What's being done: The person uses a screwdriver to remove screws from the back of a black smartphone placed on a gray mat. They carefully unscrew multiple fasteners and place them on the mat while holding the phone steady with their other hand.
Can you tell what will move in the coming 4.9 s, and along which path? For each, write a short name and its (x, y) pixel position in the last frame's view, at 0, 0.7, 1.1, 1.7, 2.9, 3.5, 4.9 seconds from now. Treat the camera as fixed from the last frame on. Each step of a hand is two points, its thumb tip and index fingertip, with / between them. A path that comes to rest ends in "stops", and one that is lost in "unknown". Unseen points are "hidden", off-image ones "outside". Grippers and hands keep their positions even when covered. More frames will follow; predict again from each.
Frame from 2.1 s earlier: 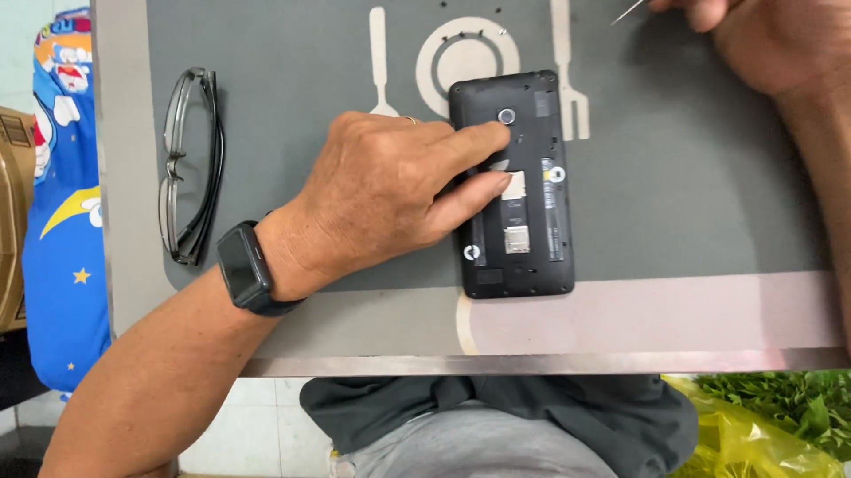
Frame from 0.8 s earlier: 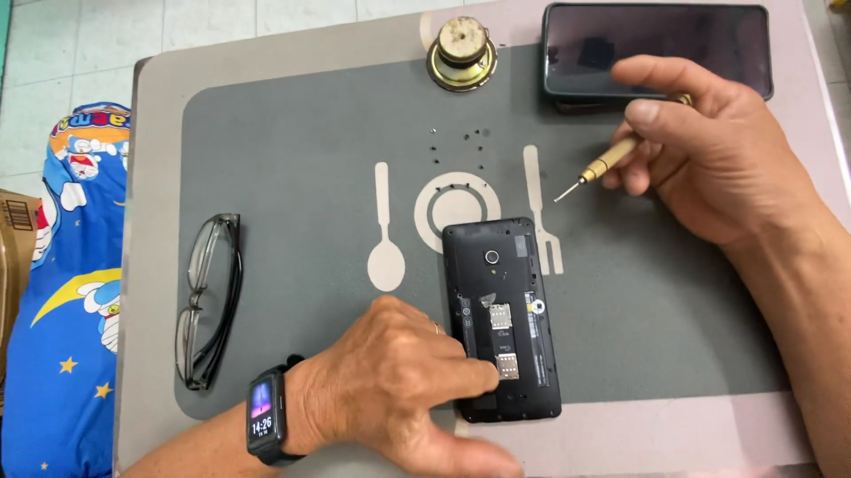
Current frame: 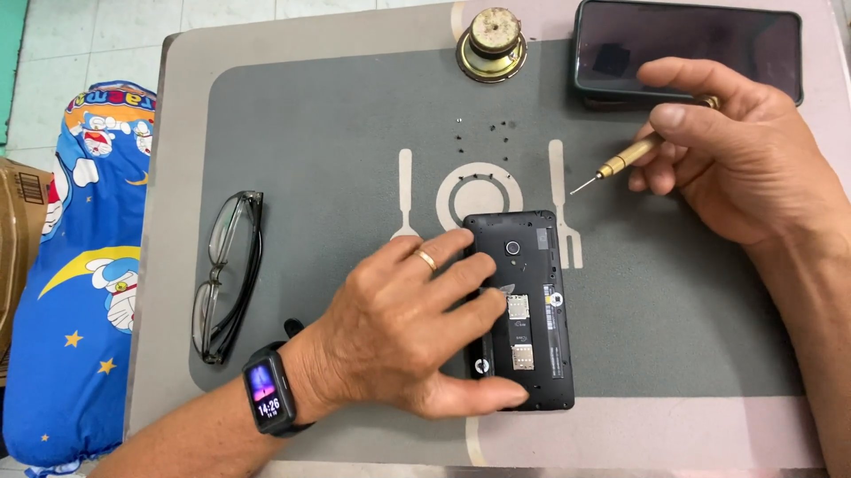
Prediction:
gold precision screwdriver: (638, 150) (616, 164) (594, 181) (598, 176) (599, 171) (592, 172) (551, 86)
left hand: (529, 390)/(480, 305) (534, 366)/(476, 302) (531, 357)/(490, 271) (527, 344)/(486, 272) (528, 323)/(472, 287) (500, 288)/(483, 282) (492, 285)/(419, 303)
right hand: (654, 117)/(641, 77) (622, 146)/(617, 98) (595, 162)/(596, 113) (602, 157)/(599, 105) (601, 159)/(600, 104) (613, 152)/(611, 162) (557, 67)/(571, 35)

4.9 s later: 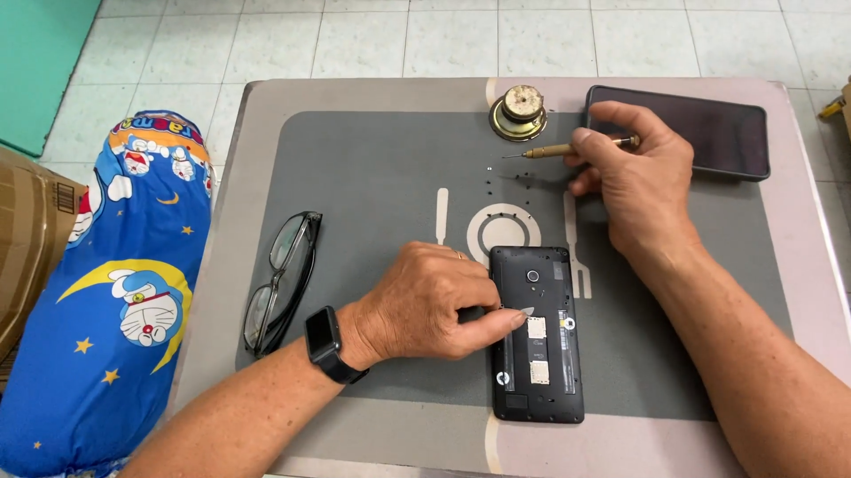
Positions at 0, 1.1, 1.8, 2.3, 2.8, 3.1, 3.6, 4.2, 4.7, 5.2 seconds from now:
gold precision screwdriver: (569, 149) (556, 157) (555, 157) (557, 157) (591, 185) (631, 217) (588, 226) (553, 233) (544, 237) (542, 237)
tiny silver screw: (488, 167) (488, 167) (488, 167) (490, 167) (516, 189) (557, 228) (514, 241) (502, 249) stops
left hand: (519, 305)/(455, 317) (523, 315)/(449, 313) (519, 318)/(455, 313) (517, 316)/(454, 315) (511, 314)/(457, 316) (519, 333)/(459, 326) (524, 351)/(472, 330) (526, 367)/(465, 351) (526, 367)/(470, 344) (522, 366)/(469, 341)
right hand: (575, 135)/(586, 112) (565, 140)/(572, 125) (561, 141)/(567, 124) (563, 142)/(573, 122) (599, 179)/(613, 146) (628, 207)/(653, 164) (606, 210)/(603, 173) (560, 220)/(540, 192) (553, 224)/(533, 199) (557, 225)/(529, 205)

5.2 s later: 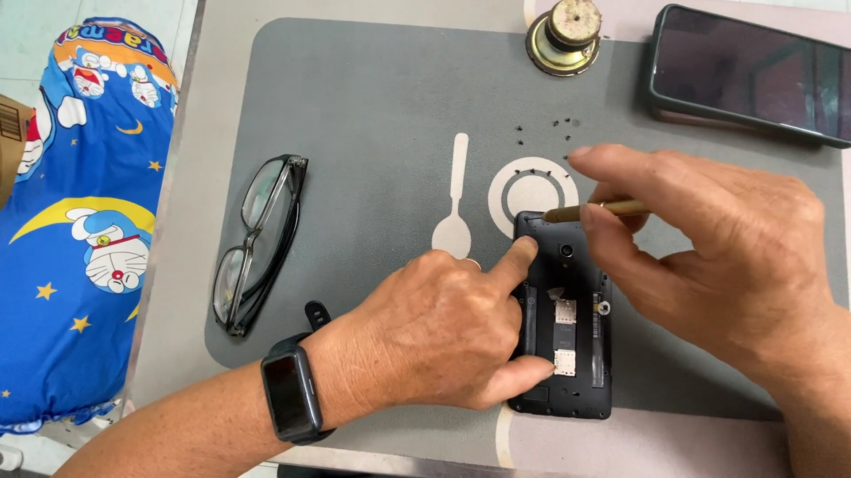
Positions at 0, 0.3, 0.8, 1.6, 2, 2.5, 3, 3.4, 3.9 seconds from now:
gold precision screwdriver: (593, 210) (589, 203) (571, 202) (567, 195) (575, 192) (563, 196) (567, 188) (579, 184) (557, 199)
right hand: (612, 195)/(583, 168) (601, 189)/(575, 152) (591, 187)/(539, 162) (563, 194)/(531, 140) (555, 186)/(542, 142) (569, 180)/(518, 148) (546, 174)/(518, 135) (559, 169)/(530, 132) (573, 187)/(510, 154)

